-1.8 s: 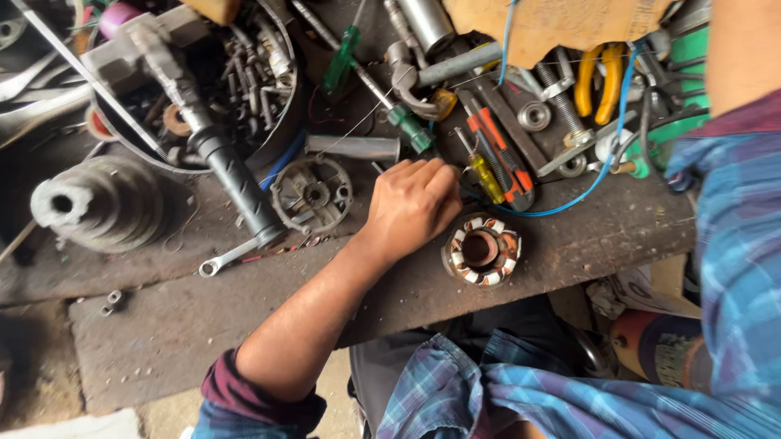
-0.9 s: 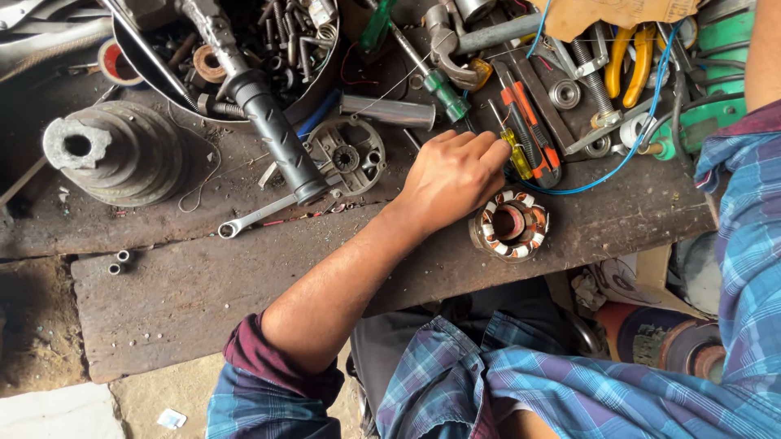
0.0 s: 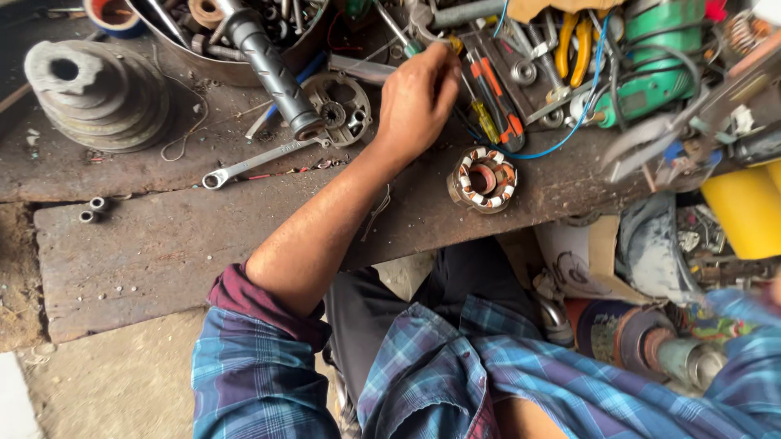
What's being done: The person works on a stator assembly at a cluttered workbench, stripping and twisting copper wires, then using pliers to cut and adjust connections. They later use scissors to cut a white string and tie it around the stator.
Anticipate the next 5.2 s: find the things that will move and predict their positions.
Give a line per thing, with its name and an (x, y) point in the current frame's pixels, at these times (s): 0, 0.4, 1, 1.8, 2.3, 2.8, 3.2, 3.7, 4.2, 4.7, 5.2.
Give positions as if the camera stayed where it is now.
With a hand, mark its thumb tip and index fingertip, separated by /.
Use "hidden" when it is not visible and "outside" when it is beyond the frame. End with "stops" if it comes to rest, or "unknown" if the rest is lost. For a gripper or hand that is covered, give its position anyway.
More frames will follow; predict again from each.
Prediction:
large metal scissors: (689, 116) (516, 114) (522, 129) (543, 121) (528, 55) (531, 62) (506, 57) (497, 61) stops
thin copper wire: hidden hidden hidden hidden hidden hidden (481, 80) (473, 81) (460, 90) (465, 103) (459, 100)
left hand: (454, 73)/(449, 67) (461, 92)/(455, 82) (465, 110)/(465, 98) (471, 84)/(474, 92) (480, 96)/(472, 94) (463, 61)/(454, 59) (433, 32)/(441, 35) (439, 39)/(445, 41) (443, 41)/(447, 49) (446, 42)/(448, 49) (437, 48)/(443, 58)
right hand: (651, 149)/(661, 128) (544, 64)/(554, 39) (548, 180)/(558, 154) (559, 166)/(574, 152) (509, 67)/(536, 48) (509, 105)/(544, 78) (496, 122)/(537, 81) (493, 127)/(530, 82) (494, 127)/(526, 82) (491, 130)/(525, 81) (490, 134)/(527, 81)

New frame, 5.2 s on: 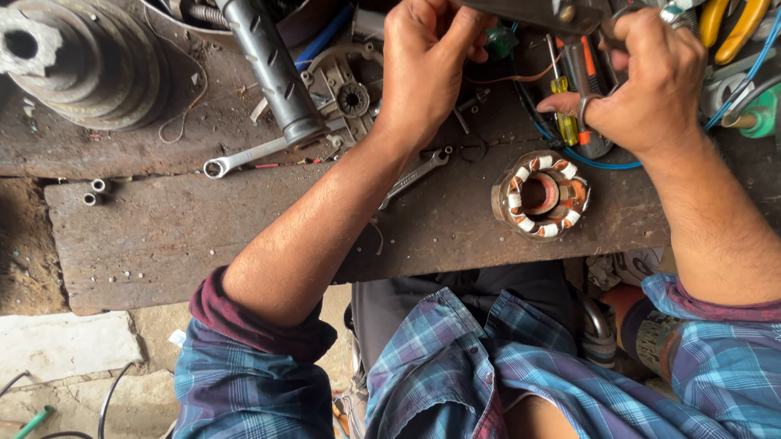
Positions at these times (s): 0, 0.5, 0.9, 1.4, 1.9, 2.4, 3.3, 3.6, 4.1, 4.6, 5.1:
large metal scissors: (571, 18) (574, 22) (577, 17) (578, 12) (582, 21) (580, 18) (580, 16) (578, 18) (578, 20) (574, 22) (631, 51)
thin copper wire: (503, 79) (505, 83) (508, 78) (527, 46) (505, 63) (504, 75) (509, 78) (505, 72) (503, 82) (500, 81) (516, 102)
left hand: outside/(491, 12) (486, 1)/(491, 16) outside/(488, 8) outside outside outside outside/(494, 6) outside/(489, 4) outside/(487, 2) outside/(488, 3) (521, 19)/(515, 31)
right hand: (545, 118)/(618, 48) (555, 116)/(626, 52) (548, 119)/(626, 55) (556, 111)/(623, 57) (548, 126)/(627, 52) (552, 119)/(630, 54) (559, 107)/(634, 54) (562, 105)/(632, 56) (564, 102)/(631, 56) (558, 103)/(624, 57) (576, 94)/(615, 40)

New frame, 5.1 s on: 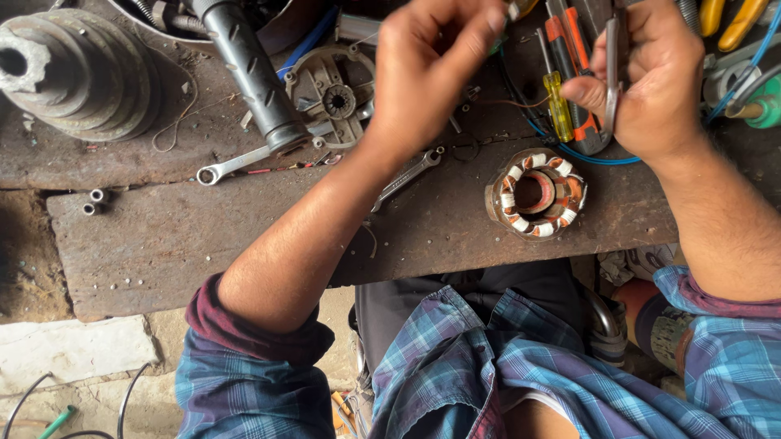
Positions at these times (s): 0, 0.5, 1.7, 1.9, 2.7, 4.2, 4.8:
large metal scissors: (614, 43) (599, 46) (605, 26) (604, 20) (597, 42) (563, 29) (562, 34)
thin copper wire: (498, 102) (537, 91) (539, 87) (533, 88) (534, 67) hidden hidden
left hand: (496, 20)/(492, 31) (530, 98)/(525, 90) (529, 97)/(525, 88) (528, 96)/(524, 85) (509, 66)/(502, 59) (461, 1)/(441, 38) (458, 6)/(443, 38)
right hand: (561, 89)/(597, 32) (542, 98)/(578, 69) (547, 94)/(572, 74) (545, 96)/(570, 74) (553, 80)/(581, 71) (539, 120)/(614, 82) (535, 128)/(604, 76)

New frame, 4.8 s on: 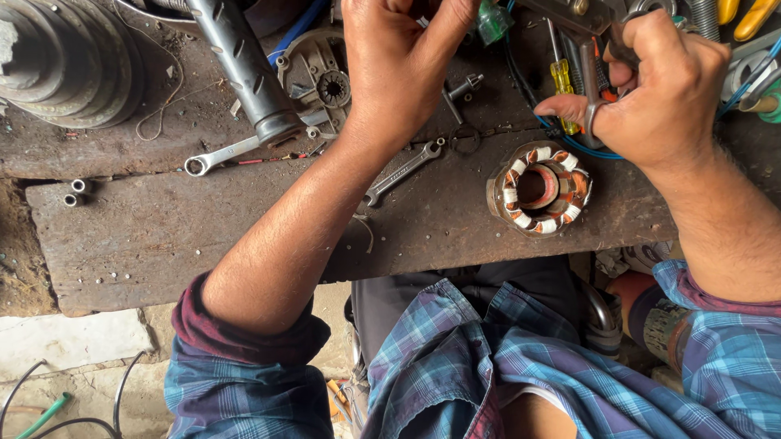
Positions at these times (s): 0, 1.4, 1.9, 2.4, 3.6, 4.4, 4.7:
large metal scissors: (583, 17) (592, 31) (590, 34) (589, 32) (626, 59) (614, 65) (614, 68)
thin copper wire: hidden (505, 71) (508, 74) (500, 64) (522, 42) (538, 70) (545, 70)
left hand: outside/(455, 20) outside/(447, 28) outside/(454, 27) outside/(450, 39) (497, 6)/(486, 23) (531, 75)/(532, 56) (529, 84)/(538, 60)
right hand: (548, 119)/(626, 65) (556, 120)/(638, 70) (561, 104)/(635, 63) (553, 110)/(629, 67) (568, 97)/(611, 44) (541, 77)/(578, 53) (544, 73)/(563, 62)

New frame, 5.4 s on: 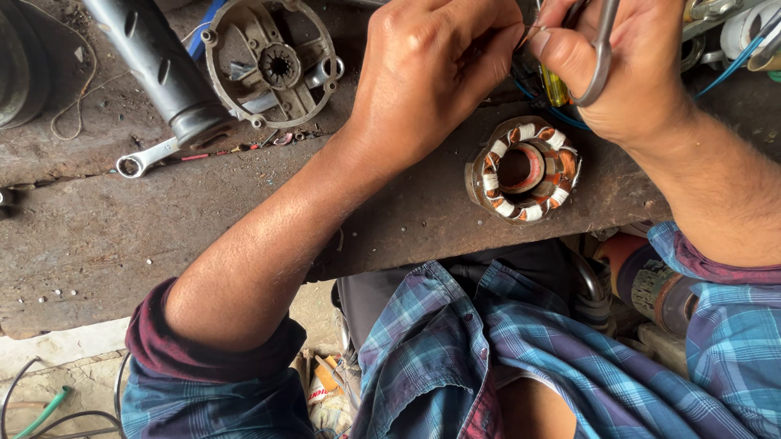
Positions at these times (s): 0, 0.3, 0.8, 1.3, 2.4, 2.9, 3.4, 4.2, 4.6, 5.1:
large metal scissors: (604, 30) (599, 28) (620, 30) (625, 30) (613, 35) (594, 37) (544, 59) stops
thin copper wire: (528, 34) (530, 27) (532, 14) (537, 25) (528, 21) hidden hidden (542, 43) (538, 36) (539, 25)
left hand: (511, 43)/(508, 22) outside/(464, 11) (529, 27)/(507, 33) (532, 40)/(510, 39) (523, 30)/(519, 16) (512, 17)/(494, 22) outside/(470, 0) (526, 58)/(519, 58) (523, 48)/(523, 51) (527, 47)/(522, 31)
right hand: (544, 37)/(558, 32) (551, 30)/(561, 30) (555, 18)/(568, 7) (557, 16)/(565, 27) (537, 30)/(547, 23) (517, 51)/(540, 35) (546, 44)/(577, 26) (559, 46)/(566, 46) (560, 35)/(552, 43) (576, 42)/(569, 47)

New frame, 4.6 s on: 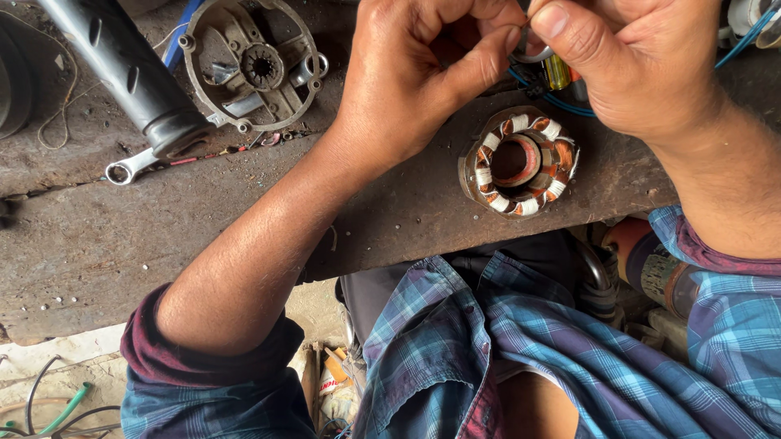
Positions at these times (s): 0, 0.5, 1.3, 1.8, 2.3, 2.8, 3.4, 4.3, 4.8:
thin copper wire: (526, 24) (525, 13) (523, 15) (530, 17) (529, 27) (507, 43) (532, 38) (528, 27) (531, 40)
left hand: (509, 38)/(508, 42) (513, 37)/(506, 20) (500, 10)/(489, 10) (514, 41)/(519, 10) (514, 34)/(523, 11) (496, 9)/(479, 29) (507, 46)/(522, 26) (504, 46)/(510, 25) (510, 61)/(508, 49)
right hand: (550, 22)/(542, 30) (567, 29)/(560, 33) (552, 51)/(557, 46) (548, 51)/(556, 50) (538, 50)/(546, 48) (566, 18)/(576, 15) (560, 20)/(543, 37) (580, 31)/(568, 39) (564, 42)/(557, 51)

